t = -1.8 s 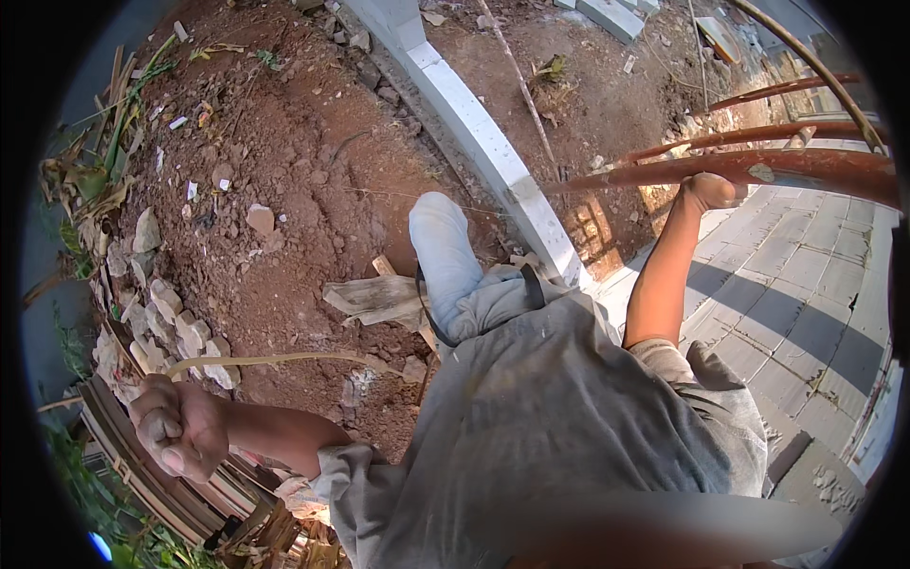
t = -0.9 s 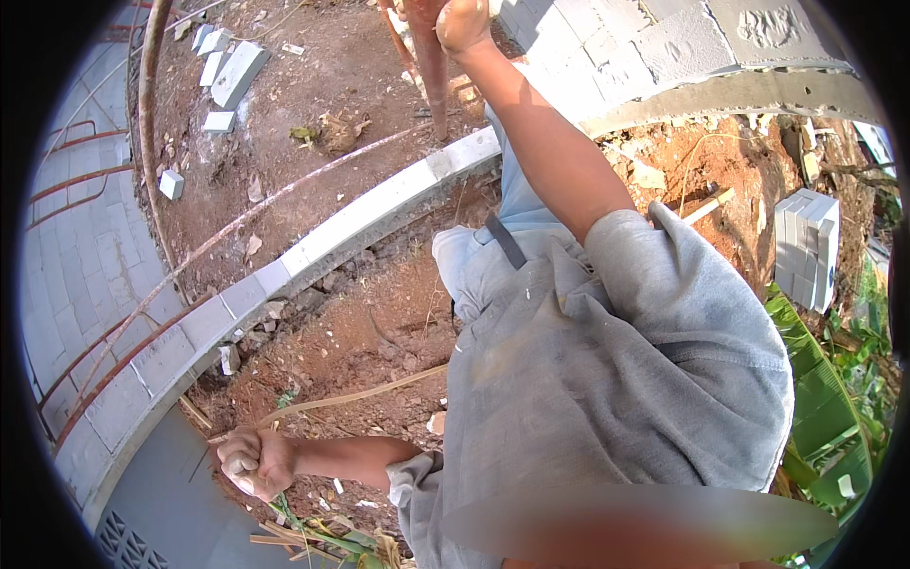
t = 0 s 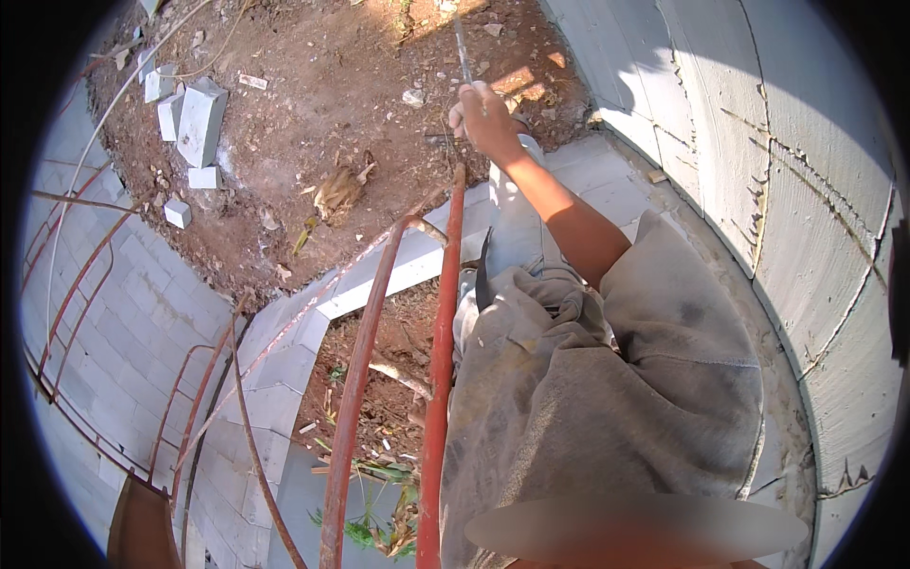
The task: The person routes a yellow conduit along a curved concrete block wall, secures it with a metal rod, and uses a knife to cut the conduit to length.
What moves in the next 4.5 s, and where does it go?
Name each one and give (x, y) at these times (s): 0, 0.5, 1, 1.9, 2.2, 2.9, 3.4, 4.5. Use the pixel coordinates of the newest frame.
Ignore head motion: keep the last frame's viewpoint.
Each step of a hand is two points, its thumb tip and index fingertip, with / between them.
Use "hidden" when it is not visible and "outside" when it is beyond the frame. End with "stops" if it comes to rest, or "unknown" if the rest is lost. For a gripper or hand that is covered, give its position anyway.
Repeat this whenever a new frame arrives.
yellow flexible conduit: hidden hidden hidden hidden hidden (449, 379) (474, 371) (392, 342)
short thin metal rod: (464, 60) (465, 26) (466, 2) hidden hidden (427, 350) hidden (222, 300)
left hand: (395, 340)/(408, 331) (373, 256)/(396, 256) (375, 153)/(401, 152) (413, 84)/(429, 80) (443, 165)/(455, 149) (453, 381)/(447, 362) (461, 360)/(445, 334) (538, 423)/(539, 422)
right hand: (463, 87)/(456, 100) (633, 160)/(632, 171) (466, 8)/(481, 18) (513, 62)/(517, 62) (470, 42)/(473, 45) (434, 353)/(430, 351) (416, 349)/(430, 343) (208, 307)/(227, 303)

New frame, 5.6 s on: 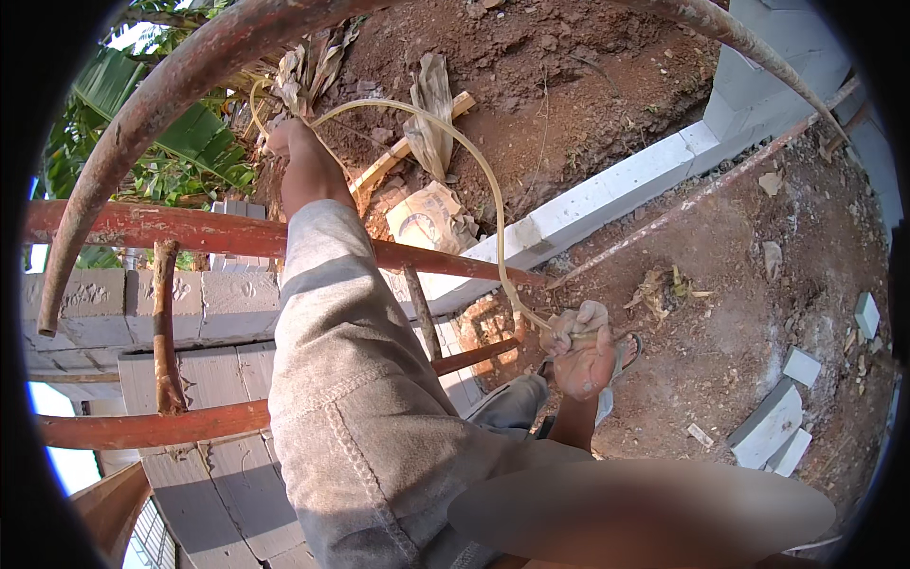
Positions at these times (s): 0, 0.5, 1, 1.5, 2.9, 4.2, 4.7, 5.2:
yellow flexible conduit: (462, 139) (733, 225) (821, 241) hidden (665, 113) (854, 135) (851, 168) (791, 154)
short thin metal rod: (586, 337) (771, 480) (833, 403) hidden hidden hidden hidden (834, 168)
left hand: (313, 131)/(312, 132) (479, 54)/(486, 60) (620, 89)/(627, 97) (726, 187)/(719, 149) (722, 123)/(721, 127) (847, 166)/(839, 163) (857, 175)/(850, 170) (823, 149)/(813, 153)
right hand: (615, 337)/(588, 327) (776, 493)/(785, 460) (842, 422)/(836, 374) (755, 130)/(737, 130) (757, 142)/(750, 141) (867, 149)/(864, 145) unknown

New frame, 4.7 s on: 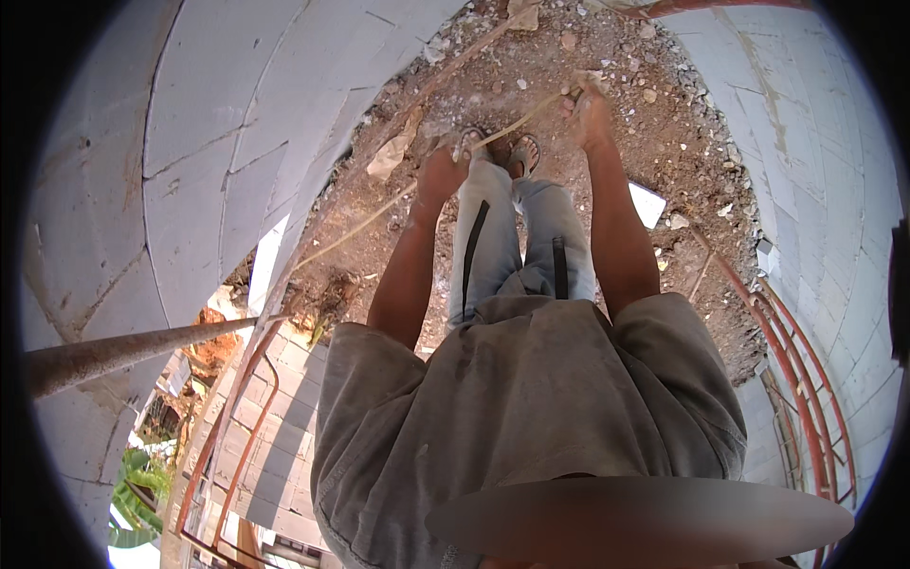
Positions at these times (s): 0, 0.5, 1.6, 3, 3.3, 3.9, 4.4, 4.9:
yellow flexible conduit: (412, 186) (342, 194) (350, 148) outside outside outside outside outside
left hand: (464, 151)/(453, 143) (446, 83)/(438, 90) (410, 81)/(407, 83) outside unknown
right hand: (579, 77)/(569, 76) (475, 79)/(468, 86) (634, 48)/(622, 62) outside outside outside outside outside

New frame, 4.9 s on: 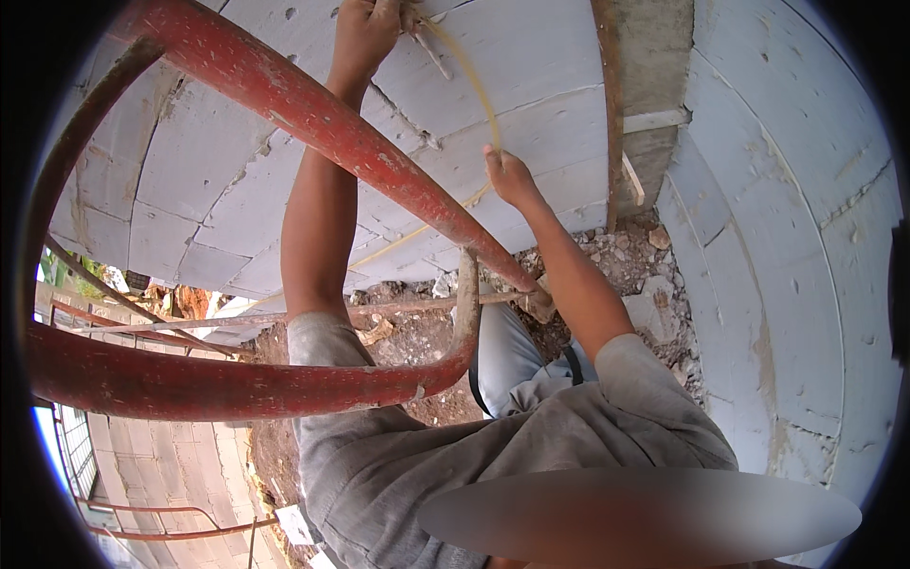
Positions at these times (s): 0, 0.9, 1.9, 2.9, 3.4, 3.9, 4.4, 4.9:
yellow flexible conduit: (486, 102) (442, 219) (424, 105) (480, 92) (485, 77) (488, 86) (487, 116) (486, 125)
left hand: outside (339, 44)/(350, 29) (378, 27)/(356, 6) outside outside outside stops
right hand: (483, 147)/(485, 167) (457, 166)/(458, 173) (469, 142)/(472, 177) (491, 137)/(484, 171) (491, 135)/(481, 172) (490, 136)/(480, 160) (479, 146)/(489, 156) (474, 147)/(476, 159)

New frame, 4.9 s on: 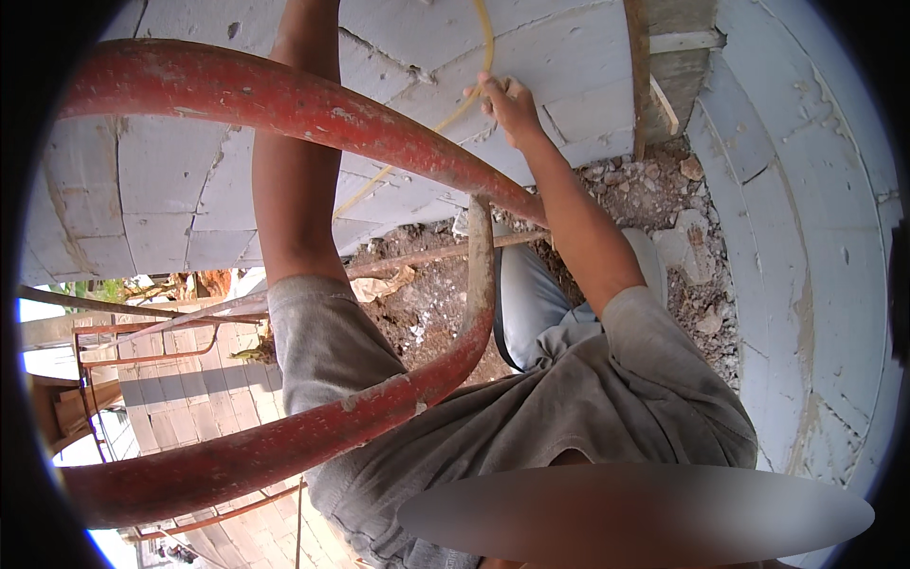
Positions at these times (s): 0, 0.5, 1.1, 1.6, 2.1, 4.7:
yellow flexible conduit: (488, 50) (451, 54) (360, 53) (290, 78) (221, 57) (241, 247)
short thin metal rod: hidden hidden (468, 133) (465, 139) (483, 131) (297, 413)
right hand: (479, 75)/(483, 88) (456, 89)/(461, 102) (426, 110)/(435, 110) (429, 117)/(440, 115) (453, 109)/(458, 109) (335, 534)/(261, 467)

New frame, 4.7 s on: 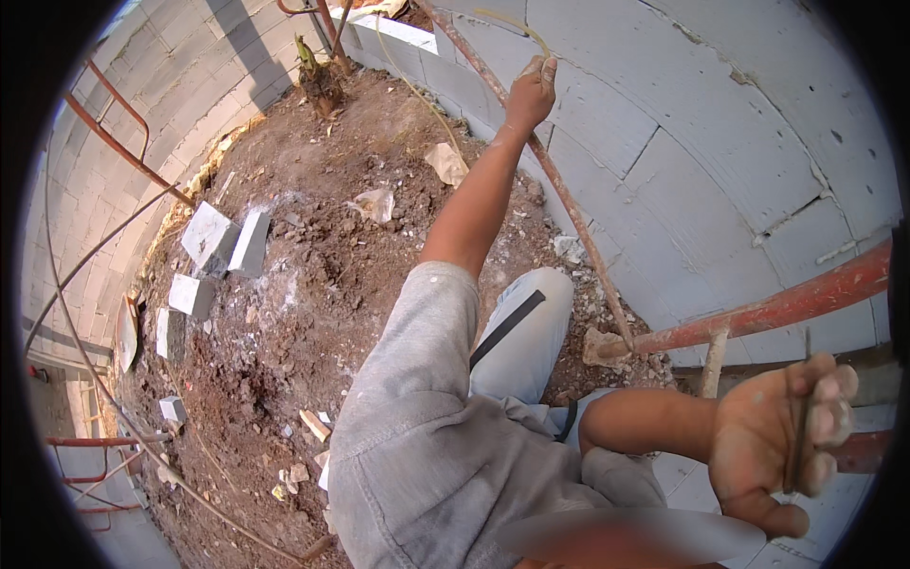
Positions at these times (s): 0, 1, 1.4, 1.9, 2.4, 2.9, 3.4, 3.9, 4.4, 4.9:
yellow flexible conduit: (520, 27) (467, 38) (481, 9) (490, 4) (486, 6) (488, 13) (493, 18) (491, 18) (489, 11) (486, 8)
short thin metal rod: (799, 424) (539, 71) (499, 49) (499, 43) (496, 41) (497, 40) (498, 54) (497, 55) (492, 46) (492, 46)
left hand: (550, 63)/(545, 67) outside outside outside outside outside outside outside outside outside
right hand: (803, 516)/(821, 456) (694, 237)/(688, 249) (488, 42)/(500, 52) (489, 37)/(498, 56) (485, 32)/(494, 56) (484, 31)/(494, 55) (486, 48)/(500, 63) (487, 51)/(497, 67) (485, 40)/(493, 54) (482, 40)/(493, 55)

